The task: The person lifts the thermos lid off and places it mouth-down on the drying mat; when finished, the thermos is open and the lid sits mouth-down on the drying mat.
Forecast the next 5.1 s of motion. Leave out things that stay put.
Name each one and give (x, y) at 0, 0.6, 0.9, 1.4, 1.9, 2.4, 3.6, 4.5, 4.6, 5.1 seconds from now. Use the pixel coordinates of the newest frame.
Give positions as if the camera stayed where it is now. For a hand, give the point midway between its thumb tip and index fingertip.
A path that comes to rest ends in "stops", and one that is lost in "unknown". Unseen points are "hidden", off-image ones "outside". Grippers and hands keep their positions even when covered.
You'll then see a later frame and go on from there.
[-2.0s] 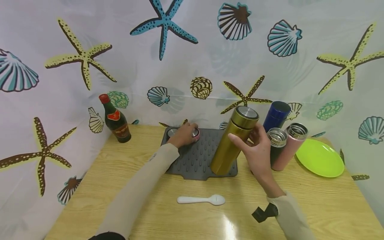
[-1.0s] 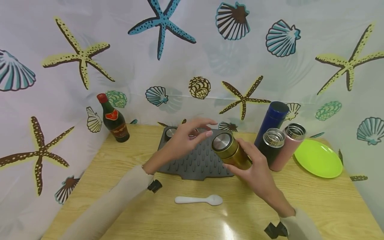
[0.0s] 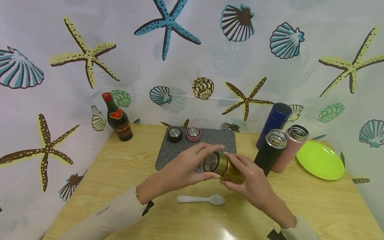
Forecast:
gold thermos body: (235, 173) (238, 174) (240, 175) (240, 177) (242, 180) (239, 183) (239, 182) (252, 169) (258, 169) (272, 175)
gold thermos lid: (215, 163) (221, 167) (218, 170) (216, 170) (220, 173) (214, 174) (215, 174) (179, 141) (175, 142) (168, 150)
left hand: (207, 158) (206, 171) (206, 170) (207, 158) (211, 177) (209, 169) (208, 166) (177, 139) (173, 139) (166, 147)
right hand: (210, 163) (212, 164) (213, 166) (212, 167) (214, 169) (211, 172) (214, 171) (231, 160) (237, 157) (259, 159)

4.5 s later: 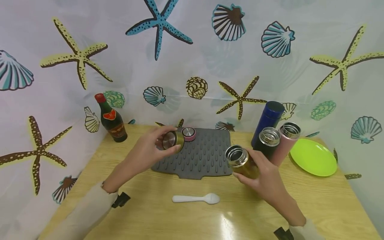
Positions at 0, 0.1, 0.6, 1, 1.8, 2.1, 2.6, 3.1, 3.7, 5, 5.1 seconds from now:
gold thermos body: (245, 167) (252, 167) (265, 172) (275, 166) (273, 164) stops
gold thermos lid: (173, 141) (169, 142) (163, 150) (166, 152) (168, 151) stops
blue thermos body: (265, 125) (265, 125) (265, 125) (265, 125) (265, 125) (265, 125) (265, 125) (265, 125) (263, 122) (281, 91) (269, 103)
blue thermos lid: (274, 109) (274, 109) (274, 109) (274, 109) (274, 109) (274, 109) (274, 109) (274, 109) (274, 109) (314, 49) (298, 59)
left hand: (170, 139) (167, 139) (161, 147) (162, 148) stops
right hand: (224, 159) (230, 156) (253, 157) (262, 152) (263, 149) (275, 135) (269, 111) (260, 113) (254, 115) (278, 71) (266, 80)

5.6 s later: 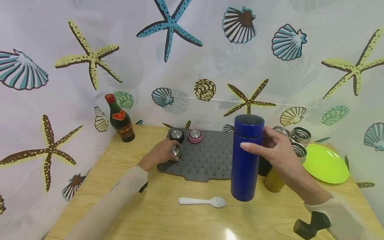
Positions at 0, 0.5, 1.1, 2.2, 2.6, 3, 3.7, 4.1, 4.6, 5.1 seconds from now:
blue thermos body: (245, 167) (245, 172) (233, 166) (237, 186) (235, 177) (237, 177) (235, 181) (239, 179) stops
blue thermos lid: (249, 126) (237, 141) (215, 156) (214, 170) (212, 167) (216, 171) (213, 175) (217, 174) (212, 170) (216, 173)
left hand: (170, 149) (179, 142) (210, 153) (205, 170) (206, 157) (205, 173) (207, 170) (206, 180) (206, 165) (204, 174)
right hand: (230, 133) (223, 144) (208, 157) (210, 170) (210, 168) (212, 168) (212, 173) (214, 171) stops

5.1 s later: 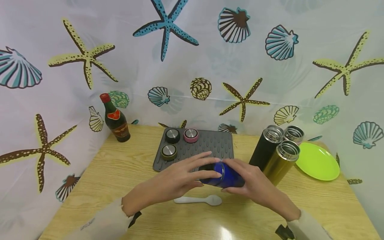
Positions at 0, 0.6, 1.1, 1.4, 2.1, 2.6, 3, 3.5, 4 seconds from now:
blue thermos body: (233, 177) (231, 177) (234, 176) (232, 175) (245, 172) (255, 169) (261, 170) (259, 165) (259, 163)
blue thermos lid: (211, 173) (209, 171) (211, 171) (210, 168) (199, 148) (192, 154) (194, 158) stops
left hand: (199, 174) (202, 165) (200, 171) (201, 166) (193, 147) (187, 151) stops
right hand: (209, 170) (208, 170) (210, 170) (211, 168) (224, 164) (239, 156) (246, 159) (246, 150) (247, 152)

